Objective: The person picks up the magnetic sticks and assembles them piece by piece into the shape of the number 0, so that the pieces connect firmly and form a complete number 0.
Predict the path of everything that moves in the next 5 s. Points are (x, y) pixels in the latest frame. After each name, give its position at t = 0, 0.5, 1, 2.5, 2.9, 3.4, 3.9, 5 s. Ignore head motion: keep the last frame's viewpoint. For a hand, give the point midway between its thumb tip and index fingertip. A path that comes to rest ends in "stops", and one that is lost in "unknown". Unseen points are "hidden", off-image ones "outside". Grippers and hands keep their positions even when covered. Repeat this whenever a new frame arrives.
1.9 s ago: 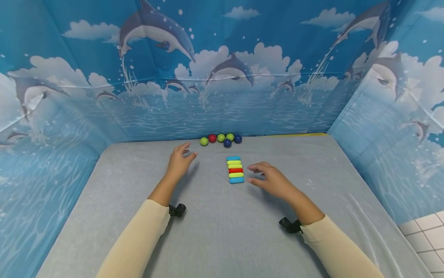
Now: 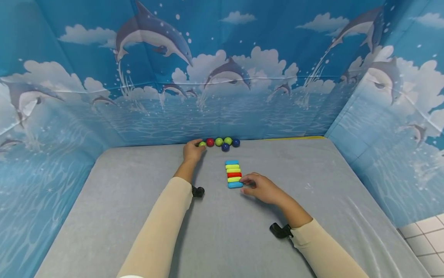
green magnetic ball: (203, 144) (202, 146) (205, 153) (217, 186) (221, 189) (222, 190) (224, 191) (231, 192)
left hand: (210, 143) (209, 145) (212, 151) (225, 185) (229, 188) (231, 189) (232, 191) (237, 190)

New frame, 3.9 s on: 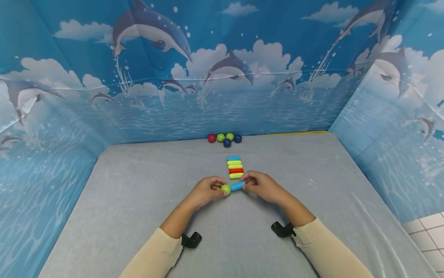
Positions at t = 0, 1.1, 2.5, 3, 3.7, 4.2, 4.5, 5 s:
green magnetic ball: (226, 189) (233, 190) (241, 185) stops
left hand: (234, 189) (239, 188) (220, 157) (224, 149) (230, 143) stops

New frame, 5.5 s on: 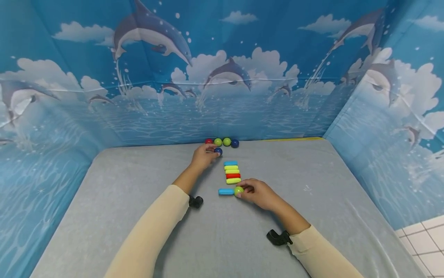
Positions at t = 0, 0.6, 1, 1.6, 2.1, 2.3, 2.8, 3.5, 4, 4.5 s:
dark blue magnetic ball: (218, 152) (210, 172) (209, 182) (212, 190) (213, 191) (213, 192) (214, 193) stops
left hand: (225, 150) (217, 171) (217, 181) (219, 189) (221, 191) (221, 192) (221, 193) (225, 181) (232, 178) (235, 181)

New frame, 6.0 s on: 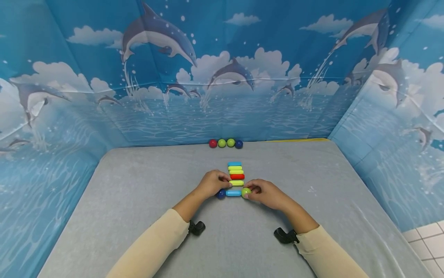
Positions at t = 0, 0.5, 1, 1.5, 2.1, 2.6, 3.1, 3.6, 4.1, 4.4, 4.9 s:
yellow magnetic stick: (237, 183) (225, 180) (212, 179) (208, 187) (207, 196) (209, 201) (210, 199) (215, 205) (219, 207) stops
left hand: (238, 184) (228, 180) (214, 180) (210, 187) (208, 196) (213, 202) (217, 202) (224, 206) (227, 205) stops

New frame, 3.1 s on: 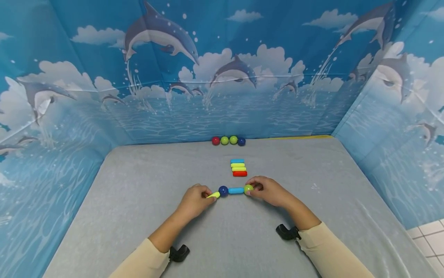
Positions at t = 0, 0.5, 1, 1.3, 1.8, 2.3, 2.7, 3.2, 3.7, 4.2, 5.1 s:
yellow magnetic stick: (214, 196) (219, 202) (222, 204) stops
left hand: (221, 199) (227, 203) (231, 202) stops
right hand: (253, 189) (253, 189) (254, 190) (254, 190) (254, 189) (258, 175) (258, 161) (257, 147) (257, 143) (252, 142) (249, 141)

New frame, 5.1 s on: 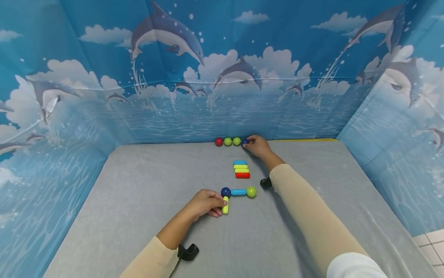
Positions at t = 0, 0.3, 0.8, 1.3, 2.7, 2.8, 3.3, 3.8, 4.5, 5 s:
dark blue magnetic ball: (246, 143) (246, 144) (246, 153) (248, 167) (234, 210) (234, 212) (230, 215) (228, 215) stops
right hand: (252, 143) (253, 144) (253, 153) (255, 167) (240, 210) (240, 212) (237, 215) (236, 216) (245, 201) (256, 182)

